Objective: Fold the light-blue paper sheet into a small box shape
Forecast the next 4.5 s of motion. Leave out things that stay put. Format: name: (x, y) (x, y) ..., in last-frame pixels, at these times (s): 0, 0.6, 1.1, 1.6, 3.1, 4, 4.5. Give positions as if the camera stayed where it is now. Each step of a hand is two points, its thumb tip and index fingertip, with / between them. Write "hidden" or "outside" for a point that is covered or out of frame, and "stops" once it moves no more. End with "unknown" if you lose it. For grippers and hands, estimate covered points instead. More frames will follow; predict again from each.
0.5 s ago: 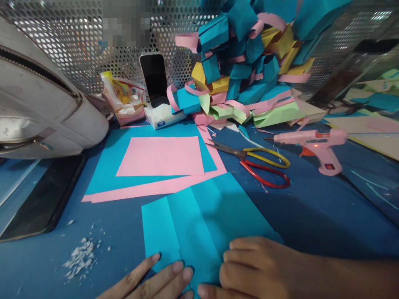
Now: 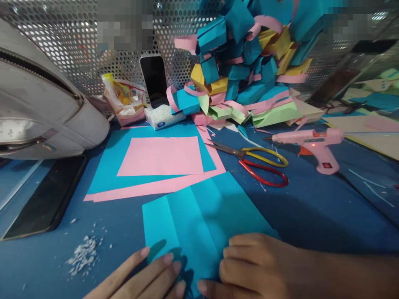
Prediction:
creased light-blue paper sheet: (203, 228) (203, 230) (207, 230) (205, 229) (200, 248) (212, 277) (216, 272)
right hand: outside/(204, 286) outside outside outside outside outside outside

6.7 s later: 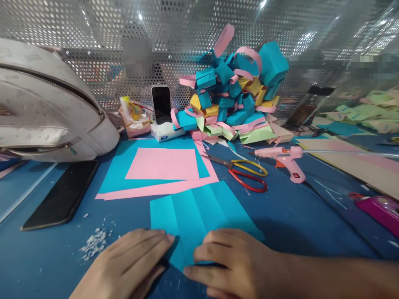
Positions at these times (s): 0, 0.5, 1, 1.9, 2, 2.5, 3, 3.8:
left hand: (161, 268)/(175, 244) (164, 250)/(187, 243) (162, 251)/(187, 241) (167, 266)/(186, 250) (165, 271)/(187, 252) (160, 285)/(185, 258) (160, 293)/(187, 267) (166, 293)/(187, 266)
right hand: (208, 292)/(188, 272) (212, 288)/(191, 271) (210, 286)/(193, 271) outside/(187, 278) outside/(187, 277) outside/(188, 278) (209, 294)/(192, 272) outside/(187, 281)

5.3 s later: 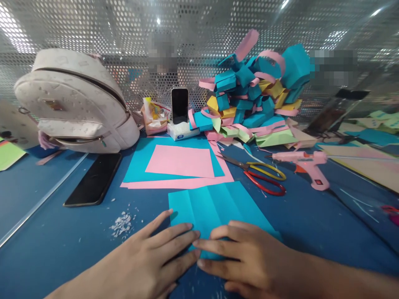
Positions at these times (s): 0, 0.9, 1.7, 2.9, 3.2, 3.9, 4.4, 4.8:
creased light-blue paper sheet: (217, 214) (216, 208) (223, 217) (235, 222) (224, 220) (212, 214) stops
left hand: (180, 274)/(202, 254) (181, 257)/(185, 243) (172, 244)/(182, 240) (269, 275)/(257, 263) (248, 287)/(264, 278) (244, 280)/(255, 263) (251, 282)/(259, 264) outside/(259, 258)
right hand: (227, 287)/(200, 266) (226, 280)/(202, 264) (250, 279)/(217, 248) (292, 267)/(282, 262) (278, 264)/(272, 260) (245, 231)/(252, 235) (244, 231)/(247, 234) (245, 231)/(246, 233)

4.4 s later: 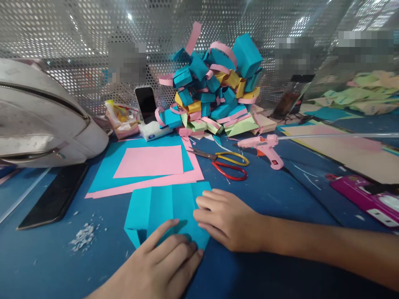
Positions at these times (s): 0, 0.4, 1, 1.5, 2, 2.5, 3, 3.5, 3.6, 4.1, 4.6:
creased light-blue paper sheet: (171, 213) (170, 213) (170, 210) (174, 214) (176, 210) (176, 218) (218, 245) outside (227, 285) (177, 229) (187, 254)
left hand: (192, 273)/(206, 253) (205, 289)/(209, 246) (205, 294)/(210, 250) outside/(216, 253) (197, 286)/(212, 247) (209, 256)/(218, 237) outside outside outside (131, 188)/(163, 191) (161, 214)/(172, 191)
right hand: (200, 224)/(205, 225) (201, 224)/(204, 225) (201, 218)/(203, 216) (206, 228)/(210, 224) (237, 223)/(235, 223) (229, 221)/(241, 225) (221, 200)/(221, 207) (229, 183)/(208, 185) (227, 183)/(214, 187) (212, 188)/(207, 181) (205, 198)/(201, 205)

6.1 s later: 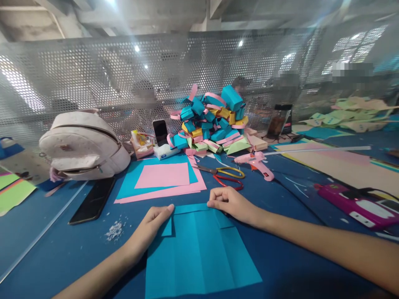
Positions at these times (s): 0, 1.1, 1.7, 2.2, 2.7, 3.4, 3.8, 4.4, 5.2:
creased light-blue paper sheet: (199, 249) (202, 235) (204, 235) (199, 230) (197, 227) (196, 223) (195, 224) (199, 230) (203, 260)
left hand: (175, 204)/(166, 227) (184, 216)/(182, 226) (187, 222)/(187, 224) (183, 216)/(184, 221) (180, 214)/(181, 216) (178, 211)/(179, 208) (177, 211)/(179, 211) (179, 212)/(186, 203) (177, 214)/(157, 233)
right hand: (205, 205)/(215, 207) (208, 196)/(219, 199) (208, 197)/(217, 197) (207, 198)/(213, 200) (207, 199)/(209, 199) (207, 202)/(209, 201) (207, 203)/(206, 199) (208, 201)/(203, 187) (206, 205)/(221, 211)

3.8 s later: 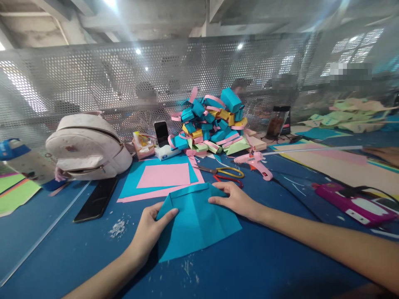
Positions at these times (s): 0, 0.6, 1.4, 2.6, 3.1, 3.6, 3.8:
creased light-blue paper sheet: (196, 221) (200, 226) (203, 254) (203, 234) (202, 231) (198, 224) (194, 219)
left hand: (178, 208)/(180, 209) (181, 209)/(187, 201) (179, 211)/(159, 229) (184, 214)/(184, 223) (185, 219)/(188, 216) (179, 210)/(181, 210) (177, 207)/(178, 206)
right hand: (207, 200)/(206, 197) (208, 199)/(203, 186) (206, 202)/(221, 209) (209, 193)/(217, 200) (209, 193)/(217, 199) (208, 197)/(212, 198) (208, 199)/(209, 197)

